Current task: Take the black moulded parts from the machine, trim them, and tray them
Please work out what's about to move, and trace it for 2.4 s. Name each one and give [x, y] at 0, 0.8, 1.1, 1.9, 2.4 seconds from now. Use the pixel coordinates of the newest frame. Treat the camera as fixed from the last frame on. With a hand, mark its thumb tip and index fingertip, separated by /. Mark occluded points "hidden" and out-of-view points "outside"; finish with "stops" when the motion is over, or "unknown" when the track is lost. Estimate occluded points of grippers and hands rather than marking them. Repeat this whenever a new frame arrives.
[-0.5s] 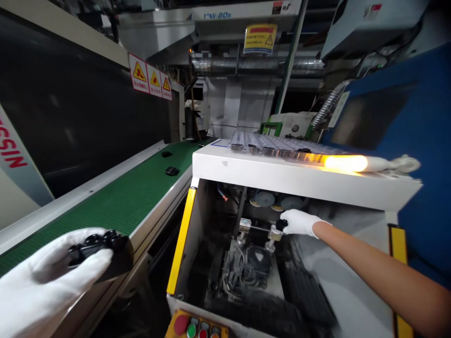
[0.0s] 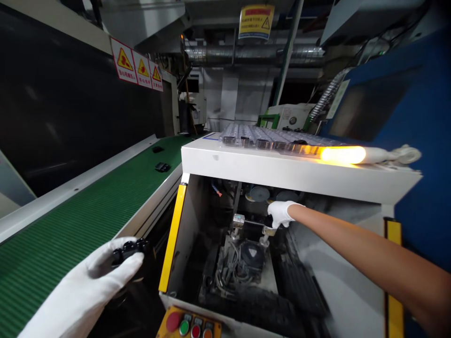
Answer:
black moulded plastic part: [131, 251] [211, 222] [241, 208] [239, 212] [240, 214]
left hand: [144, 248]/[137, 243] [221, 223]/[216, 218] [250, 209]/[244, 206] [246, 212]/[242, 208] [235, 214]/[239, 207]

